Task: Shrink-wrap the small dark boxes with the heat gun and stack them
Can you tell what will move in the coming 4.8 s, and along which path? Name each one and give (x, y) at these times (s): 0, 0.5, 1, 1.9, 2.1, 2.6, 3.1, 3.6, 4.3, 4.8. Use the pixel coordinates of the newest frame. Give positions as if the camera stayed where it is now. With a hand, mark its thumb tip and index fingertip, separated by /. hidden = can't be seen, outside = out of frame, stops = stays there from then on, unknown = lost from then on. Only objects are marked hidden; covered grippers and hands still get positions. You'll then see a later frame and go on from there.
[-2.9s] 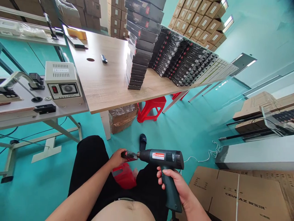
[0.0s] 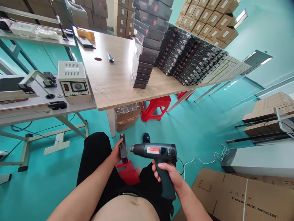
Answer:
dark teal heat gun: (159, 153) (151, 150) (156, 156) (164, 149) (160, 146) (150, 153) (151, 145) (161, 139) (157, 156) (149, 159)
small dark box in shrink film: (124, 149) (125, 149) (124, 143) (128, 151) (128, 151) (127, 148) (126, 151) (128, 148) stops
left hand: (124, 141)/(126, 143) (122, 141)/(129, 143) (118, 137)/(125, 137) (125, 141)/(133, 146) (126, 142)/(133, 146) (123, 140)/(130, 143) stops
right hand: (158, 164)/(153, 162) (151, 157)/(147, 155) (153, 171)/(149, 168) (163, 157)/(158, 154) (159, 155)/(154, 152) (151, 167)/(147, 165) (151, 158)/(146, 154) (157, 148)/(154, 146) (158, 169)/(153, 166) (151, 176)/(148, 176)

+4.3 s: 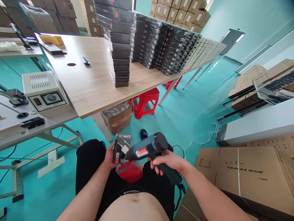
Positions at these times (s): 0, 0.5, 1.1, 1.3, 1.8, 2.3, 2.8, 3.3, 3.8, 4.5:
dark teal heat gun: (149, 149) (141, 154) (148, 154) (154, 149) (146, 152) (154, 147) (143, 149) (142, 153) (152, 146) (156, 148)
small dark box in shrink film: (122, 148) (122, 146) (122, 148) (122, 147) (117, 147) (120, 146) (114, 145) (115, 146) (116, 144) (118, 144)
left hand: (117, 142)/(124, 143) (117, 142)/(125, 143) (116, 142)/(124, 142) (116, 142)/(123, 142) (113, 141)/(118, 141) stops
right hand: (151, 161)/(147, 159) (144, 170)/(142, 171) (154, 169)/(149, 166) (155, 164)/(151, 162) (148, 164)/(144, 163) (151, 160)/(147, 158) (145, 161)/(141, 159) (143, 166)/(141, 167) (149, 157)/(145, 156) (155, 157)/(151, 156)

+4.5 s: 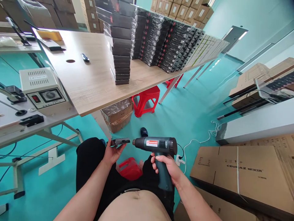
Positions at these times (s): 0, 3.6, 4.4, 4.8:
dark teal heat gun: (158, 147) (156, 159) (163, 151) (160, 145)
small dark box in shrink film: (119, 142) (120, 147) (118, 146) (121, 149)
left hand: (112, 139)/(118, 140) (115, 146)/(116, 145) (113, 139)/(124, 138) (117, 141)/(127, 141)
right hand: (157, 157)/(153, 155) (158, 174)/(153, 171) (164, 159)/(158, 158) (160, 152)/(155, 150)

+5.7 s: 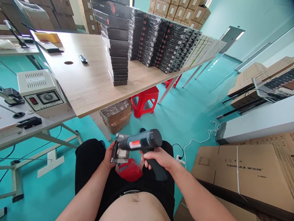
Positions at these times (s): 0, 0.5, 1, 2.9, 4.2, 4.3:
dark teal heat gun: (142, 143) (146, 134) (148, 149) (161, 156) (160, 145) (159, 145)
small dark box in shrink film: (121, 150) (122, 150) (121, 148) (118, 146) (124, 156) (124, 157)
left hand: (117, 142)/(124, 142) (117, 143)/(124, 143) (116, 142)/(123, 141) (115, 148)/(116, 144) unknown
right hand: (146, 156)/(142, 154) (145, 146)/(142, 144) (154, 160)/(150, 159) (163, 168)/(157, 165) (160, 156)/(155, 153) (159, 156)/(153, 154)

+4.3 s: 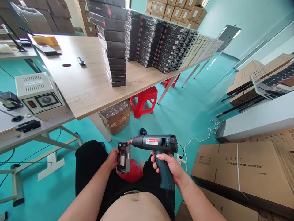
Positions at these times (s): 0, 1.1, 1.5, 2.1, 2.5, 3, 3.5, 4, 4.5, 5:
dark teal heat gun: (158, 145) (164, 151) (160, 151) (153, 153) (158, 158) (166, 148) (162, 147) (157, 144) (148, 149) (152, 147)
small dark box in shrink film: (124, 157) (125, 147) (125, 148) (119, 151) (119, 149) (127, 147) (127, 147) (128, 148) (123, 149) (124, 147)
left hand: (120, 152)/(122, 150) (123, 150)/(123, 143) (121, 150)/(121, 144) (116, 148)/(117, 146) (116, 142)/(123, 144) (122, 153)/(126, 145) stops
right hand: (158, 156)/(152, 154) (165, 163)/(160, 160) (160, 162)/(155, 160) (156, 167)/(150, 164) (162, 171)/(156, 169) (167, 157)/(162, 155) (163, 156)/(158, 155) (158, 155)/(155, 154) (146, 162)/(143, 161) (153, 157)/(150, 156)

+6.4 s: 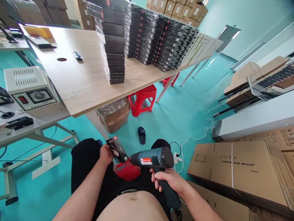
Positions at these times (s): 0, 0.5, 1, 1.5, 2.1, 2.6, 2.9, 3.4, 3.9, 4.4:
dark teal heat gun: (154, 161) (151, 164) (136, 142) (146, 144) (148, 146) (154, 151) (160, 158) (139, 136) (140, 136) (145, 141)
small dark box in shrink film: (117, 150) (113, 149) (113, 153) (115, 149) (116, 145) (116, 145) (111, 146) (112, 152) (119, 153) (122, 145)
left hand: (111, 147)/(113, 143) (110, 144)/(115, 141) (111, 141)/(118, 140) (110, 140)/(116, 140) (107, 141)/(112, 143) (110, 143)/(112, 141) (111, 142)/(117, 140) (109, 140)/(116, 140) (117, 143)/(120, 144) (119, 150)/(120, 143)
right hand: (156, 176)/(150, 173) (159, 179)/(151, 176) (139, 155)/(135, 154) (150, 157)/(146, 155) (144, 161)/(141, 159) (156, 162)/(151, 160) (166, 169)/(157, 168) (142, 148)/(138, 147) (142, 147)/(139, 145) (145, 153)/(143, 151)

